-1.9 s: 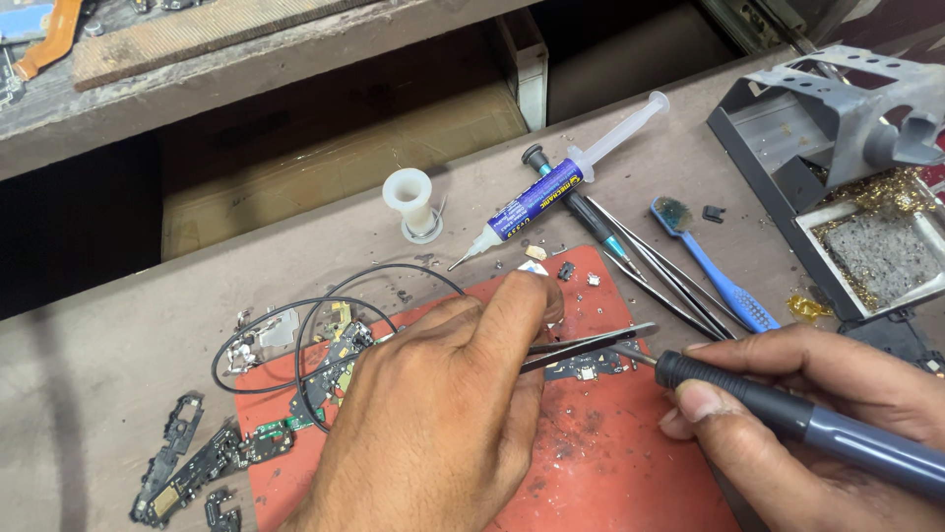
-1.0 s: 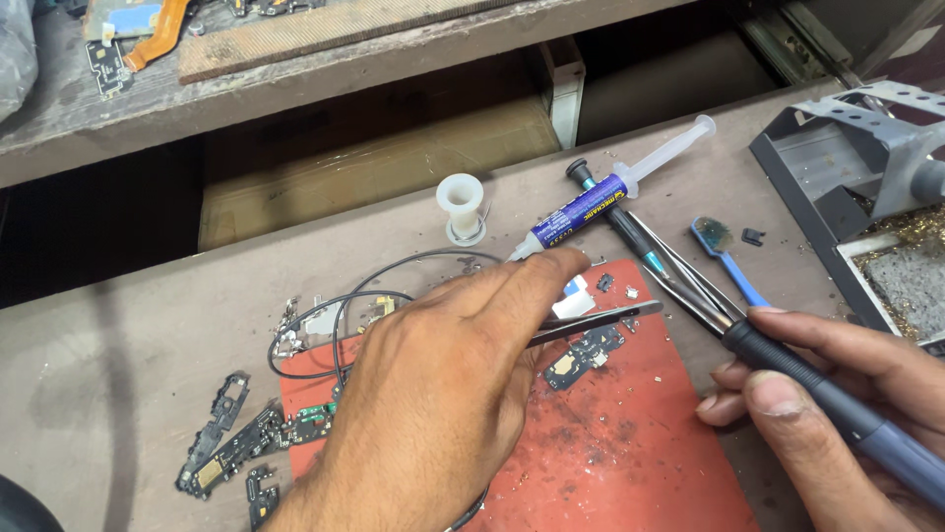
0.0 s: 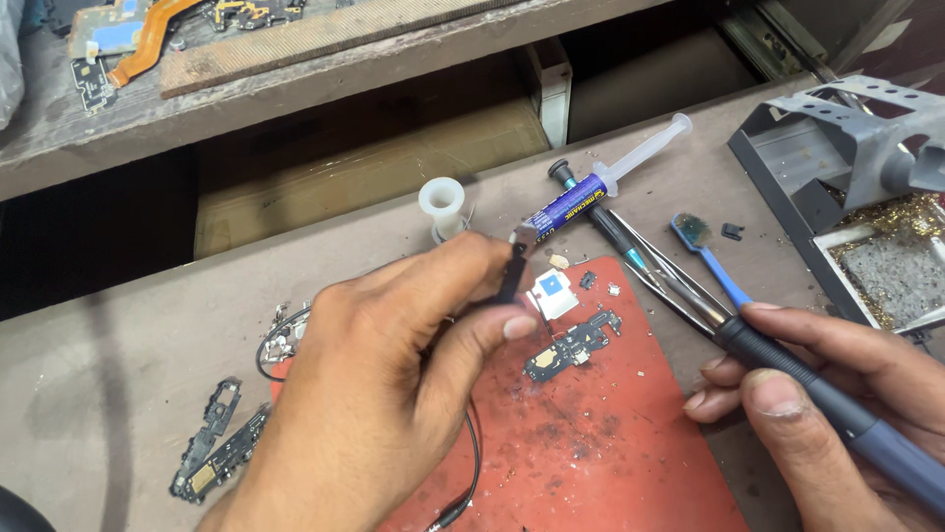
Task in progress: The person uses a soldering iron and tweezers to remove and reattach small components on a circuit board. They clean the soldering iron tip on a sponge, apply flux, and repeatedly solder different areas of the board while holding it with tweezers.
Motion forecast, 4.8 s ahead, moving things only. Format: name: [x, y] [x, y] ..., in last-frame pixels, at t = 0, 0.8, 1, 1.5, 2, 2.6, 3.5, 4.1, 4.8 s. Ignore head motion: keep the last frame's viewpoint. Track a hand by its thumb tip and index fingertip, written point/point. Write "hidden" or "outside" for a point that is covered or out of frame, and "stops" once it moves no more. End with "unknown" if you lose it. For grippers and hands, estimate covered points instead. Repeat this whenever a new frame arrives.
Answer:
blue and black soldering iron: [834, 405] [803, 412] [802, 411] [799, 410] [796, 412] [779, 414] [717, 422] stops
dark metal tweezers: [511, 278] [520, 295] [530, 309] [546, 316] [561, 322] [546, 308] [573, 323] [612, 346] [619, 330]
small black circuit board: [571, 347] [571, 347] [571, 347] [584, 347] [597, 349] [588, 355] [598, 342] hidden hidden
left hand: [532, 319]/[504, 284] [546, 335]/[537, 299] [559, 346]/[548, 315] [573, 351]/[561, 322] [588, 352]/[576, 321] [577, 345]/[560, 306] [594, 356]/[584, 318] [586, 373]/[595, 328] [608, 358]/[609, 306]
right hand: [764, 373]/[765, 316] [730, 382]/[727, 327] [730, 383]/[724, 329] [723, 383]/[721, 328] [718, 382]/[719, 325] [693, 381]/[696, 318] [658, 411]/[651, 335] [655, 413]/[657, 343] [659, 412]/[650, 331]

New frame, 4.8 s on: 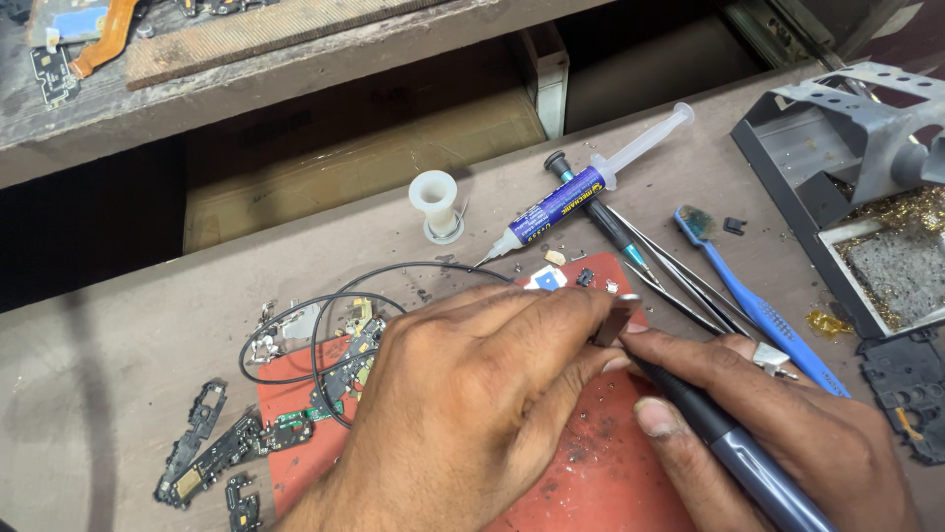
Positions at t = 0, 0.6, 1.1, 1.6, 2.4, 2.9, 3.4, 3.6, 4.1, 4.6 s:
blue and black soldering iron: [707, 420] [750, 409] [749, 407] [747, 407] [773, 412] [804, 464] [774, 468] [777, 448] stops
dark metal tweezers: [610, 328] [599, 316] [572, 319] [573, 323] [615, 344] [658, 362] [670, 360] stops
left hand: [599, 357]/[600, 303] [601, 361]/[585, 306] [590, 362]/[553, 327] [583, 369]/[557, 336] [593, 379]/[602, 330] [586, 374]/[616, 345] [597, 382]/[620, 345] [596, 379]/[623, 341] stops
right hand: [652, 410]/[644, 327] [687, 390]/[695, 315] [686, 390]/[689, 314] [686, 389]/[687, 315] [704, 385]/[694, 323] [715, 427]/[723, 393] [700, 435]/[709, 397] [698, 424]/[700, 388] stops

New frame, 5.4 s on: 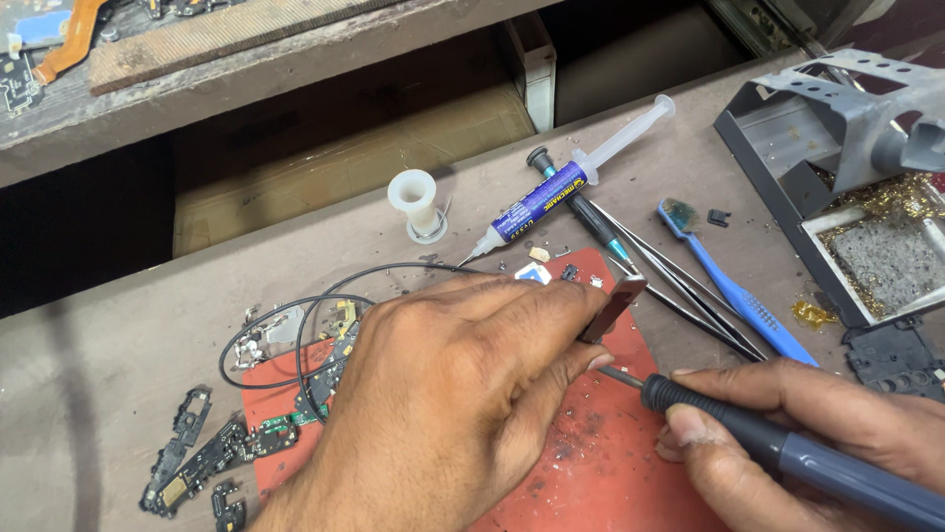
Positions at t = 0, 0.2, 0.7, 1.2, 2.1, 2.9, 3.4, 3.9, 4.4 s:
blue and black soldering iron: [763, 440] [769, 443] [766, 441] [760, 443] [759, 443] [832, 436] outside outside outside
dark metal tweezers: [607, 316] [607, 318] [611, 323] [620, 322] [621, 320] [623, 321] [560, 329] [537, 325] [538, 327]
left hand: [584, 354]/[590, 300] [585, 357]/[591, 304] [571, 362]/[602, 301] [566, 366]/[589, 322] [582, 363]/[595, 317] [575, 368]/[593, 315] [552, 363]/[542, 331] stops
right hand: [685, 416]/[690, 379] [687, 415]/[688, 378] [688, 411]/[689, 378] [685, 418]/[683, 376] [681, 418]/[681, 378] [748, 408]/[732, 369] outside [918, 202]/outside [914, 203]/[939, 172]

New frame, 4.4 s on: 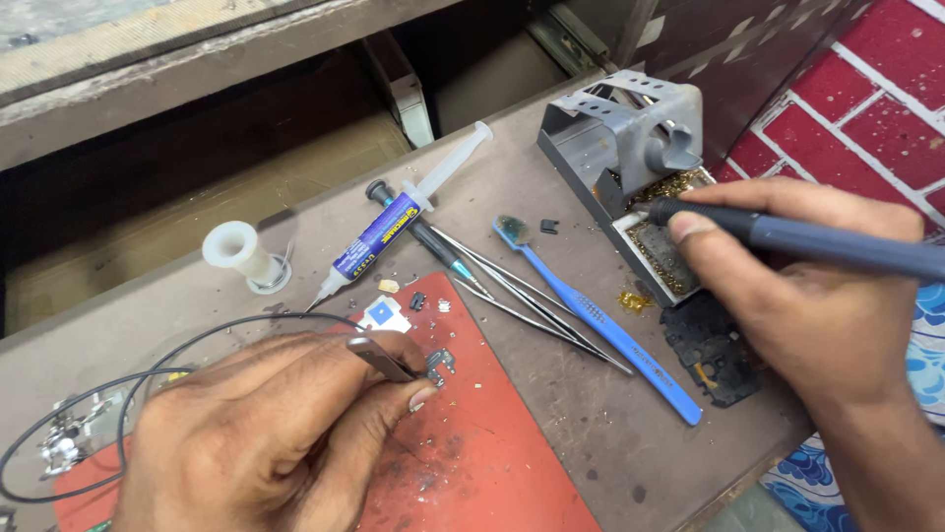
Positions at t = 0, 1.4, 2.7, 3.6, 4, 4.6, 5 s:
blue and black soldering iron: [775, 233] [765, 230] [686, 388] [618, 424] [602, 429] stops
dark metal tweezers: [385, 362] [394, 361] [411, 344] [458, 355] [460, 348] stops
left hand: [400, 393]/[395, 368] [405, 389]/[387, 376] [416, 388]/[384, 373] [406, 403]/[420, 362] stops
right hand: [690, 209]/[705, 181] [686, 213]/[691, 190] [628, 391]/[617, 347] [554, 428]/[553, 374] [537, 429]/[537, 372] [544, 424]/[546, 369] [546, 425]/[545, 369]

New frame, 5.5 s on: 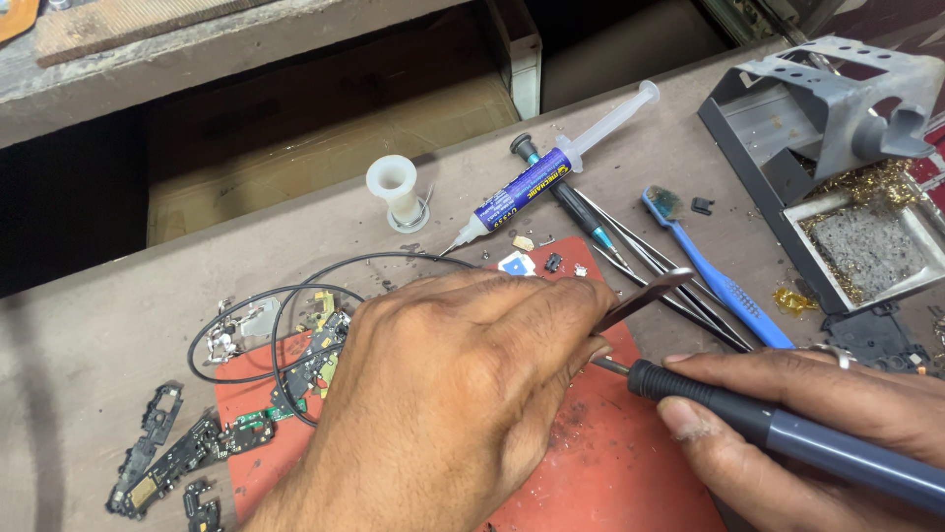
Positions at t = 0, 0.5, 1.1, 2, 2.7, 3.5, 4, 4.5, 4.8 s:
blue and black soldering iron: [750, 421] [762, 415] [751, 414] [755, 414] [753, 417] [796, 395] [800, 391] [776, 378] [776, 384]
dark metal tweezers: [631, 304] [629, 308] [631, 306] [630, 306] [629, 306] [598, 296] [481, 222] [469, 290] [499, 303]
left hand: [561, 348]/[581, 316] [562, 350]/[582, 322] [560, 350]/[581, 317] [561, 352]/[583, 317] [567, 349]/[580, 315] [588, 358]/[576, 297] [506, 293]/[499, 237] [512, 341]/[496, 303] [528, 344]/[511, 318]
right hand: [674, 411]/[676, 352] [682, 405]/[682, 356] [678, 407]/[686, 356] [680, 401]/[683, 354] [677, 406]/[684, 352] [719, 388]/[712, 351] [725, 388]/[712, 337] [714, 364]/[693, 320] [711, 364]/[696, 318]

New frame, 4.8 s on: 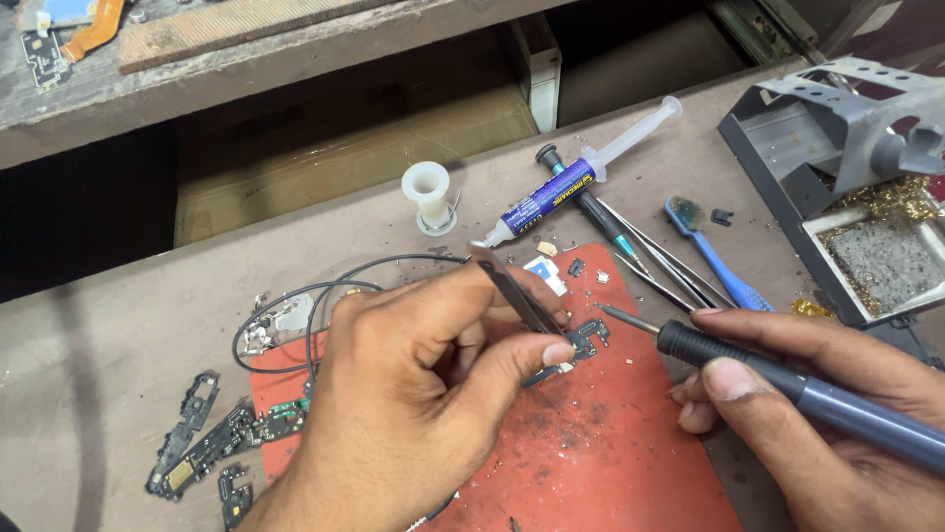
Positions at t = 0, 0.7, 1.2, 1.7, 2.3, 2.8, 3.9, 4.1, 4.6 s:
blue and black soldering iron: [786, 387] [780, 387] [802, 383] outside outside outside outside outside outside
dark metal tweezers: [520, 300] [528, 302] [464, 245] [510, 222] [837, 133] [821, 146] [813, 149] stops
left hand: [546, 340]/[530, 315] [554, 348]/[536, 332] [511, 295]/[498, 250] [543, 270]/[530, 202] [721, 193]/[835, 108] [710, 192]/[843, 117] [710, 193]/[838, 116] [711, 188]/[838, 122] [734, 183]/[833, 119]
right hand: [722, 366]/[708, 321] [718, 373]/[701, 326] [728, 379]/[719, 320] outside outside [944, 201]/outside [937, 211]/outside [923, 210]/outside [926, 198]/[944, 160]

